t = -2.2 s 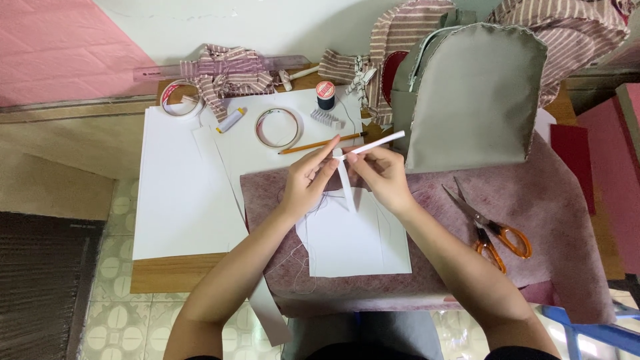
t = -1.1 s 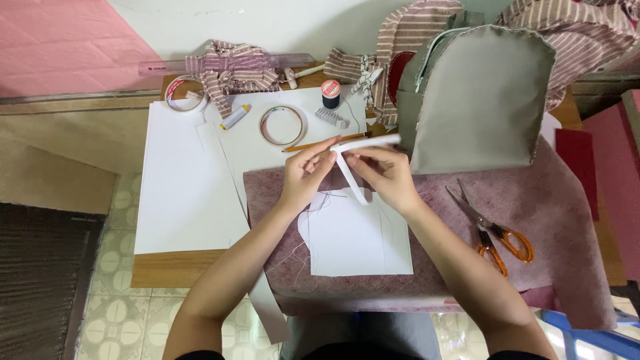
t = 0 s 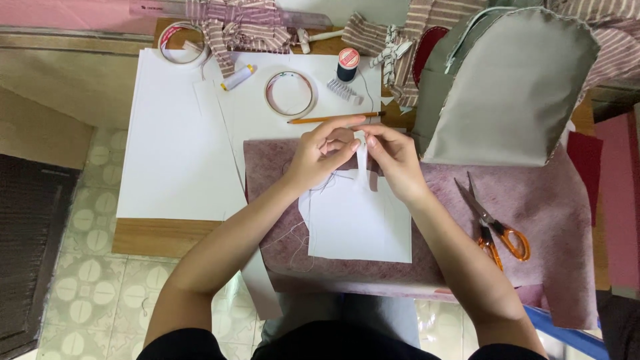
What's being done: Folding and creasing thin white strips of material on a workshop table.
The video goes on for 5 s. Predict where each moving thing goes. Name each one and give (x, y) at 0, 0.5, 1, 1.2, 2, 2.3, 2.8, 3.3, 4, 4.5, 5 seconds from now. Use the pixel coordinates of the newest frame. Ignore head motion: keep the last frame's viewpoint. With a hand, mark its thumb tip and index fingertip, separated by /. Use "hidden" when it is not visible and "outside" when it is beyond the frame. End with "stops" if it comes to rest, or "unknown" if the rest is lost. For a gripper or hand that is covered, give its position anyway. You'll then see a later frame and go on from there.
left hand: (357, 145)/(360, 120) (357, 151)/(361, 119) (361, 154)/(361, 113) (365, 159)/(359, 112) (351, 140)/(348, 114) (351, 141)/(351, 116) (351, 139)/(351, 117) (350, 139)/(349, 115) (355, 142)/(355, 118) (356, 149)/(358, 133) (364, 158)/(361, 133)
right hand: (367, 137)/(358, 129) (364, 138)/(356, 128) (367, 136)/(360, 128) (366, 138)/(360, 130) (458, 82)/(487, 46) (480, 58)/(527, 11) (482, 61)/(514, 29) (467, 63)/(515, 14) (364, 147)/(364, 128) (367, 151)/(365, 136) (370, 147)/(366, 137)

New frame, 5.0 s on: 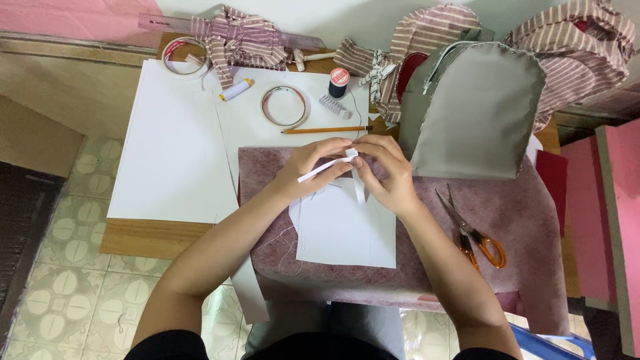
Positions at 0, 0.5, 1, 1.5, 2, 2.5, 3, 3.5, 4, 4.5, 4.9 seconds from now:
left hand: (352, 166)/(349, 143) (350, 164)/(350, 144) (345, 154)/(345, 144) (345, 151)/(345, 143) (346, 160)/(346, 149) (351, 160)/(350, 153) (348, 161)/(348, 155) (346, 152)/(347, 147) stops
right hand: (357, 156)/(354, 147) (354, 157)/(352, 149) (358, 153)/(352, 147) (348, 162)/(352, 147) (348, 161)/(356, 148) (349, 158)/(356, 149) (352, 158)/(358, 150) (343, 163)/(352, 149) (345, 162)/(350, 150) (352, 155)/(352, 148) (360, 152)/(357, 145)

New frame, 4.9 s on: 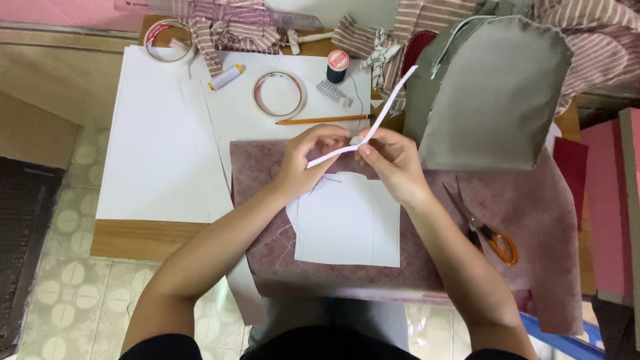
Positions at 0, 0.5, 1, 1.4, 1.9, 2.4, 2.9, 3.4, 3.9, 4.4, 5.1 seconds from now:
folded white paper strips: (360, 144) (352, 150) (349, 151) (346, 147) (350, 147) (352, 144) (347, 141) (355, 140) (346, 147) stops
left hand: (345, 147)/(348, 128) (353, 159)/(352, 135) (353, 164)/(355, 139) (348, 150)/(355, 132) (349, 149)/(354, 133) (350, 150)/(350, 130) (346, 143)/(346, 120) (347, 148)/(344, 126) (344, 146)/(341, 126) (347, 147)/(345, 130) (346, 145)/(349, 134)
right hand: (361, 143)/(357, 134) (351, 152)/(353, 147) (351, 156)/(351, 150) (349, 160)/(350, 143) (345, 154)/(350, 139) (349, 149)/(351, 139) (344, 152)/(352, 136) (354, 145)/(351, 136) (349, 149)/(346, 140) (347, 152)/(346, 146) (347, 154)/(347, 149)

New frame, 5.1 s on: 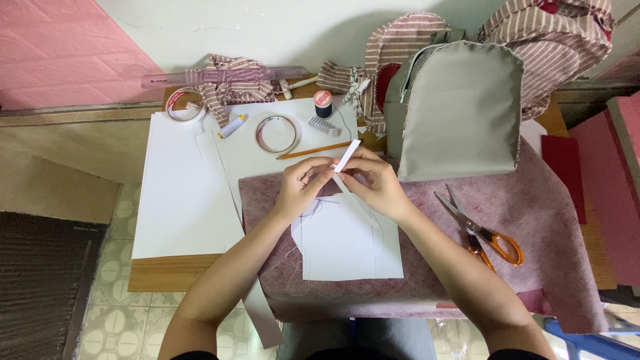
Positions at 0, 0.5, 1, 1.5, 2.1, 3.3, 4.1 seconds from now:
left hand: (335, 169)/(337, 159) (328, 166)/(332, 159) (328, 165)/(331, 157) (332, 169)/(331, 158) (334, 169)/(333, 162) (318, 167)/(312, 162) (317, 165)/(315, 161)
right hand: (336, 176)/(335, 172) (329, 189)/(331, 170) (333, 180)/(332, 168) (340, 171)/(335, 165) (334, 176)/(334, 164) (344, 172)/(344, 162) (338, 172)/(339, 169)

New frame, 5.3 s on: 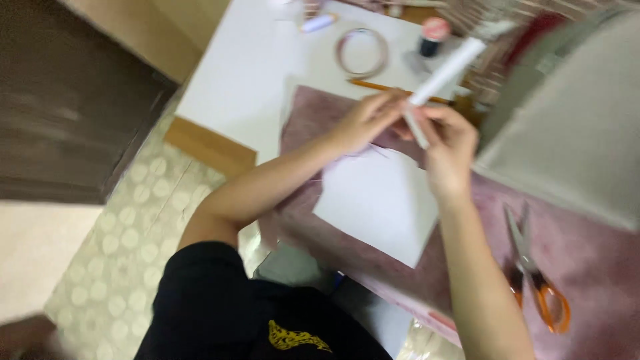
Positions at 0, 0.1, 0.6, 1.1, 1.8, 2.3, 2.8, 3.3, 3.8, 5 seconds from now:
folded white paper strips: (411, 105) (416, 104) (413, 110) (412, 104) (427, 105) (419, 107) (420, 110) (416, 116) (412, 114) (410, 111)
left hand: (407, 109)/(416, 102) (409, 113)/(420, 108) (391, 115)/(402, 127) (393, 112)/(409, 116) (409, 116)/(423, 104) (409, 112)/(417, 96) (408, 106)/(417, 98) (412, 114)/(422, 96) (410, 115)/(416, 97) (408, 106)/(421, 93)
right hand: (416, 113)/(417, 113) (421, 111)/(424, 113) (425, 115)/(431, 115) (418, 121)/(425, 102) (436, 107)/(439, 108) (421, 112)/(421, 109) (420, 113)/(417, 106) (414, 117)/(412, 111) (413, 116)/(411, 114) (397, 123)/(413, 104)

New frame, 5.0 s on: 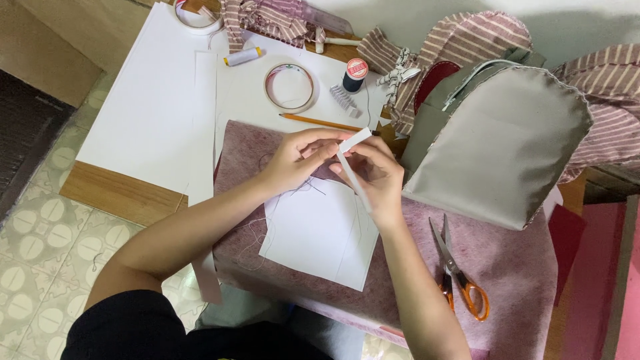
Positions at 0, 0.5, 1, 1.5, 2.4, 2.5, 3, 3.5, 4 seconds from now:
right hand: (331, 163)/(343, 145) (349, 153)/(347, 141) (347, 152)/(344, 145) (348, 151)/(346, 146) (338, 167)/(342, 141) (339, 161)/(343, 139) (343, 154)/(348, 139) (344, 153)/(349, 139) (337, 158)/(347, 140)

